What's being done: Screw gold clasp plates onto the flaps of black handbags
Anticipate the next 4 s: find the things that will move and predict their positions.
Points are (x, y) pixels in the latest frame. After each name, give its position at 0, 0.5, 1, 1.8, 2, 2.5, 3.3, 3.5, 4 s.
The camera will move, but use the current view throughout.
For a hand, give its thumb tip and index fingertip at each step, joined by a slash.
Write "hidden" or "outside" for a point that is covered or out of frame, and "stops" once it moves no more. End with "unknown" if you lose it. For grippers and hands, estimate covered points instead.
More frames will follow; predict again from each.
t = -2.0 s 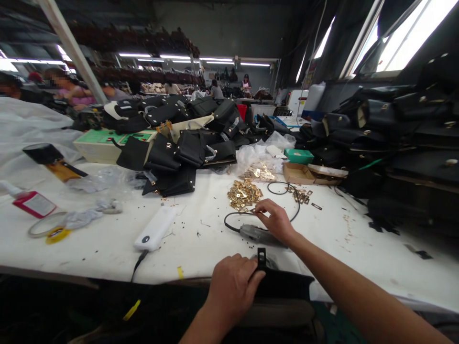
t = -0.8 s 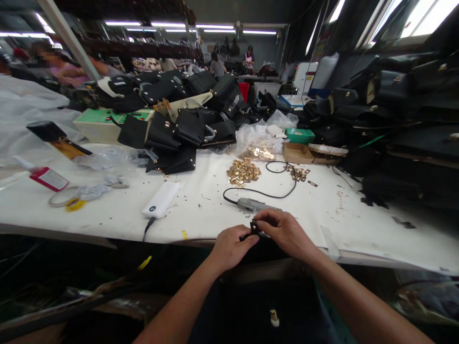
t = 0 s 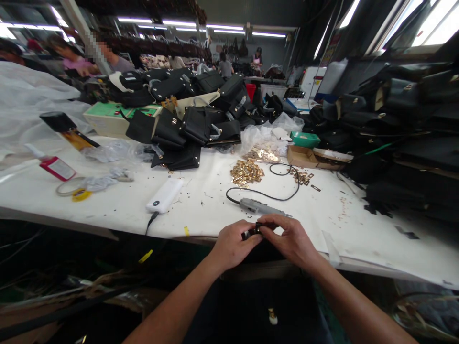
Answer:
black handbag with beige lining: (265, 291) (268, 288) (268, 287) (268, 288) (268, 289) (271, 295) (274, 324) (270, 309) (258, 305)
gold clasp plate: (257, 229) (261, 223) (261, 223) (261, 222) (262, 227) (264, 236) (278, 271) (278, 250) (263, 234)
left hand: (261, 234)/(263, 231) (261, 225)/(264, 224) (261, 225)/(265, 228) (260, 224)/(264, 230) (263, 234)/(266, 227) (265, 247)/(266, 250) (270, 299)/(282, 276) (283, 278)/(275, 279) (271, 254)/(250, 262)
right hand: (261, 227)/(257, 226) (264, 223)/(259, 222) (265, 225)/(259, 223) (264, 223)/(256, 221) (265, 224)/(258, 225) (268, 233)/(262, 232) (279, 282)/(272, 283) (278, 244)/(274, 244) (261, 229)/(261, 230)

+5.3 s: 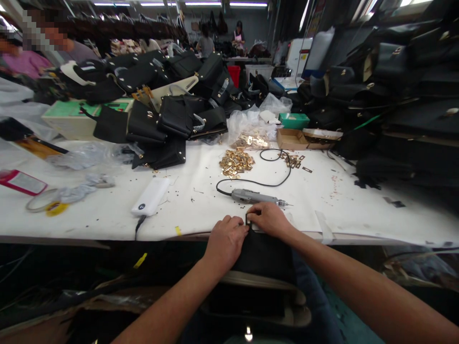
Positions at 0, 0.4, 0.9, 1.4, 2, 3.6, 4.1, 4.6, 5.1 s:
black handbag with beige lining: (255, 279) (254, 279) (255, 276) (255, 276) (255, 277) (261, 240) (257, 256) (257, 274) (256, 276)
thin gold backing plate: (307, 169) (307, 169) (307, 169) (307, 169) (307, 169) (303, 166) (278, 180) (252, 217) (248, 221)
left hand: (245, 231)/(249, 230) (245, 236)/(249, 232) (247, 234)/(250, 232) (247, 236)/(250, 233) (248, 235)/(250, 235) (236, 232)/(246, 229) (245, 235)/(251, 232) stops
right hand: (250, 215)/(247, 217) (250, 216)/(249, 214) (252, 221)/(248, 217) (250, 221)/(249, 217) (256, 221)/(248, 217) (307, 166)/(305, 167) (281, 182)/(280, 184) (254, 213)/(252, 216) (249, 215)/(247, 215)

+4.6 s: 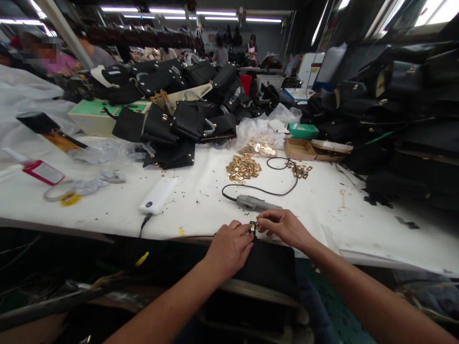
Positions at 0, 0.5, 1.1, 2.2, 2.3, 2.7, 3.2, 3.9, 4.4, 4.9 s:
black handbag with beige lining: (258, 285) (257, 287) (258, 286) (258, 280) (258, 280) (256, 280) (267, 259) (268, 261) stops
gray corded electric screwdriver: (259, 204) (259, 204) (259, 204) (259, 204) (259, 204) (259, 204) (265, 191) (386, 193) (379, 191) (382, 191)
left hand: (251, 244)/(255, 241) (252, 243)/(254, 241) (251, 243)/(255, 236) (251, 243)/(256, 233) (251, 244)/(256, 233) (250, 242)/(255, 233) (245, 235)/(254, 229) (250, 239)/(256, 229) stops
right hand: (259, 221)/(256, 224) (253, 222)/(251, 222) (251, 222)/(249, 223) (256, 221)/(253, 224) (256, 221)/(252, 224) (256, 218)/(252, 220) (263, 197)/(264, 193) (373, 178)/(371, 189) (365, 178)/(364, 188) (370, 176)/(367, 187)

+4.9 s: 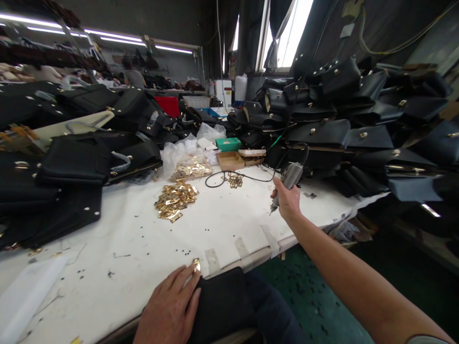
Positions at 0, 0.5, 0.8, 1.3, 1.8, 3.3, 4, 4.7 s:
black handbag with beige lining: (221, 309) outside outside outside outside outside (217, 313) (218, 314)
gray corded electric screwdriver: (286, 185) (223, 230) (217, 236) (217, 235) (214, 234) (188, 230) (216, 204) (285, 185)
left hand: (197, 289)/(202, 272) (206, 295)/(204, 278) (204, 294)/(203, 280) (201, 292)/(203, 278) (202, 293)/(203, 278) (204, 294)/(202, 275) (200, 287)/(201, 271) (200, 288)/(202, 271)
right hand: (275, 177)/(278, 185) (212, 216)/(218, 225) (206, 222)/(214, 229) (205, 222)/(213, 228) (202, 223)/(209, 232) (170, 242)/(180, 251) (193, 211)/(203, 220) (272, 180)/(275, 189)

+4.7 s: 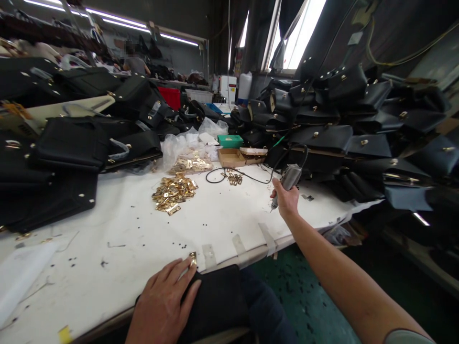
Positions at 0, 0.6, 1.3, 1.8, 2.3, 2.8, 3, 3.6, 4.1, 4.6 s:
black handbag with beige lining: (214, 309) (203, 343) outside outside outside outside outside outside outside outside
gray corded electric screwdriver: (286, 185) (256, 201) (204, 225) (207, 227) (207, 226) (208, 226) (208, 226) (208, 221) (202, 228) (170, 246)
left hand: (196, 282)/(198, 266) (196, 285)/(199, 270) (195, 287)/(199, 273) (196, 285)/(201, 271) (197, 284)/(200, 272) (197, 283)/(200, 271) (197, 284)/(200, 273) (194, 297)/(197, 277) (196, 296)/(198, 274) (194, 297)/(197, 280)
right hand: (274, 179)/(275, 188) (244, 194)/(247, 204) (184, 228)/(193, 239) (188, 227)/(195, 239) (189, 226)/(196, 239) (189, 229)/(196, 240) (190, 228)/(196, 242) (189, 222)/(194, 235) (180, 235)/(188, 249) (150, 268)/(166, 266)

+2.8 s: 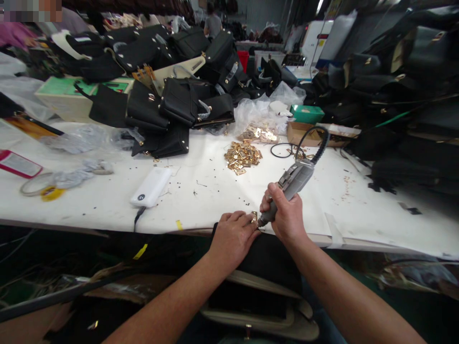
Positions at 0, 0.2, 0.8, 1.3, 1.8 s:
gray corded electric screwdriver: (287, 190) (286, 190) (285, 186) (277, 190) (249, 194)
left hand: (258, 232)/(261, 225) (259, 233)/(261, 226) (256, 241)/(258, 228) stops
right hand: (269, 186)/(269, 199) (270, 186)/(269, 199) (267, 181)/(266, 194) (257, 189)/(260, 203) (234, 204)/(244, 208)

